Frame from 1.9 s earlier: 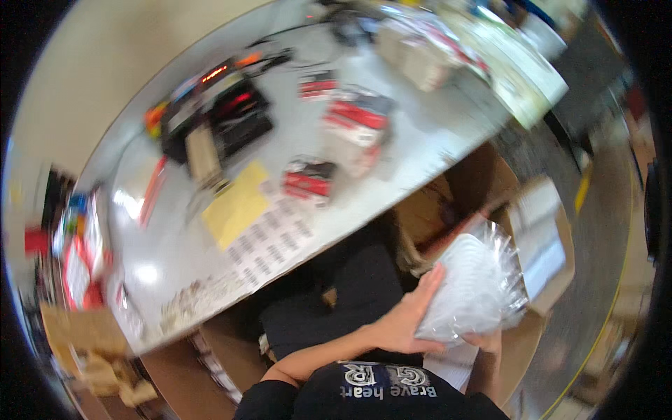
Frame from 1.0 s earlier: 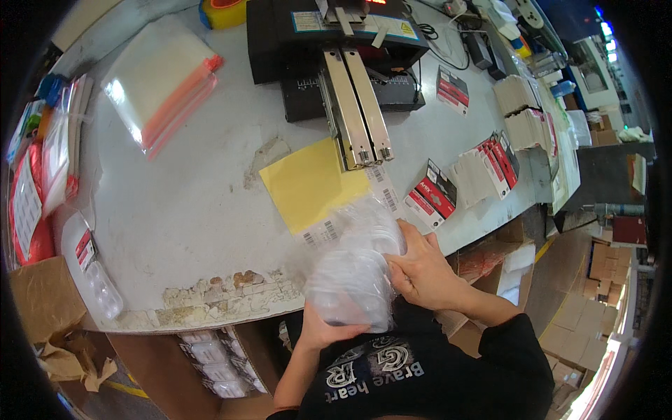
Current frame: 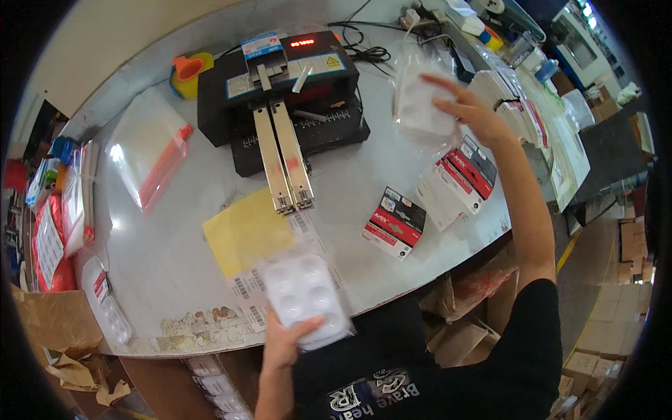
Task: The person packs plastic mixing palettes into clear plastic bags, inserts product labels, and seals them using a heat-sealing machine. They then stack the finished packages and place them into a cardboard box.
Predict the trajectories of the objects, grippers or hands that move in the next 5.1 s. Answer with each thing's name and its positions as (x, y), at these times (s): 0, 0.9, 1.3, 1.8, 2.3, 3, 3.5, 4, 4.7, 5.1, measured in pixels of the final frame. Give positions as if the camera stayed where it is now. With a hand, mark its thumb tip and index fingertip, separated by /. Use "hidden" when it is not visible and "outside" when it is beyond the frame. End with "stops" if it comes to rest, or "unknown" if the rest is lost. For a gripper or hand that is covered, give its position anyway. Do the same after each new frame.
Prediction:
stack of bagged white palettes: (425, 103) (397, 132) stops
stack of bagged white palettes: (304, 297) (315, 298) (325, 308) stops
single bagged white palette: (302, 292) (315, 293) (320, 293) (327, 310) (313, 312) (313, 316) (308, 283) (295, 276) (213, 323) (267, 330)
red Artix header card: (395, 223) (384, 221) (401, 211) (324, 248) (304, 251) (297, 256) (291, 222) (267, 215) (184, 274) (252, 271)
left hand: (320, 317)/(297, 286) (314, 306)/(279, 284) (285, 273)/(276, 278) (302, 284)/(301, 278) (274, 285)/(279, 281) (269, 290)/(273, 282) (264, 242)/(272, 254) (246, 240)/(256, 249) (169, 295)/(178, 293) (222, 287)/(227, 299)
right hand: (434, 110)/(424, 86) (380, 235)/(402, 197) (391, 218)/(400, 190) (321, 262)/(326, 239) (333, 252)/(335, 237) (347, 267)/(345, 270) (332, 226)/(334, 234) (350, 220)/(341, 235) (371, 297)/(367, 321) (400, 244)/(372, 251)

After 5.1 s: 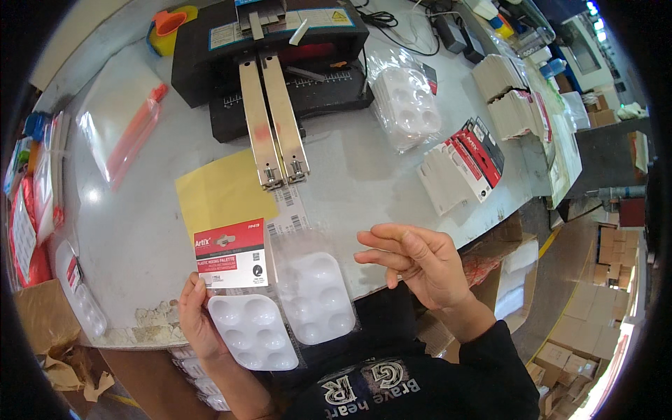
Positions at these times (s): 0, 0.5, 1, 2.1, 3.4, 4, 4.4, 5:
single bagged white palette: (252, 331) (216, 289) stops
red Artix header card: (231, 255) (195, 227) stops
strip of staples: (306, 73) (306, 73) (306, 73) (306, 73) (306, 73) (310, 99) (288, 217) (289, 211)
metal stapler magazine rail: hidden hidden (275, 180) (282, 213) stops
metal stapler magazine rail: hidden hidden (297, 176) (304, 230) stops
left hand: (197, 276)/(203, 291) (179, 252)/(175, 258) (265, 190)/(263, 181) (226, 267)/(220, 262) (259, 278)/(255, 267) (265, 266)/(260, 253) (299, 244)/(290, 237) (295, 235)/(273, 231)
right hand: (410, 233)/(375, 238) (346, 208)/(356, 187) (302, 173)/(303, 148) (322, 38)/(311, 24) (333, 177)/(334, 162) (334, 114)/(334, 104) (299, 204)/(296, 196) (328, 209)/(328, 189)

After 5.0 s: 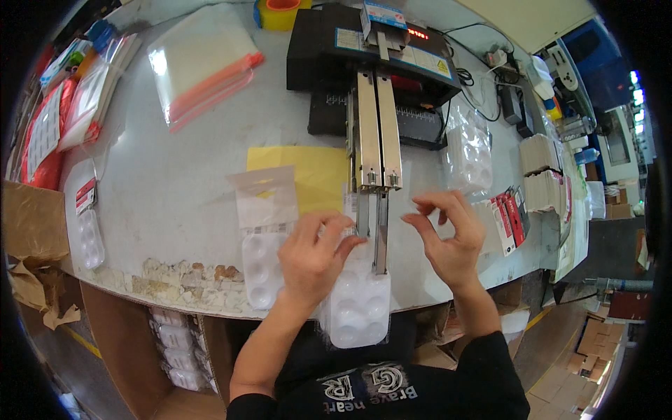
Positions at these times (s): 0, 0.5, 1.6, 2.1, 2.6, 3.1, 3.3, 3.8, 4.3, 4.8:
single bagged white palette: (264, 270) (264, 270) (326, 376) (369, 338) (377, 334) (355, 319) (358, 328) (356, 274) (357, 254) (354, 252)
red Artix header card: (265, 196) (265, 196) (341, 326) (403, 270) (401, 273) (358, 244) (365, 256) (357, 201) (347, 182) (344, 178)
metal stapler magazine rail: (363, 215) (362, 193) hidden hidden hidden hidden hidden hidden hidden hidden
left hand: (358, 238)/(346, 228) (349, 198)/(334, 189) (310, 322)/(314, 309) (346, 301)/(352, 293) (342, 295)/(343, 296) (304, 274)/(312, 274) (314, 273)/(322, 281) (319, 214)/(325, 231) (322, 197)/(325, 216) (316, 196)/(321, 214)
right hand: (399, 224)/(409, 207) (379, 248)/(394, 235) (353, 380)/(331, 311) (394, 284)/(395, 260) (393, 273)/(399, 257) (400, 280)/(391, 285) (396, 283)/(391, 292) (392, 226)/(384, 234) (390, 206)/(382, 209) (395, 202)/(388, 214)

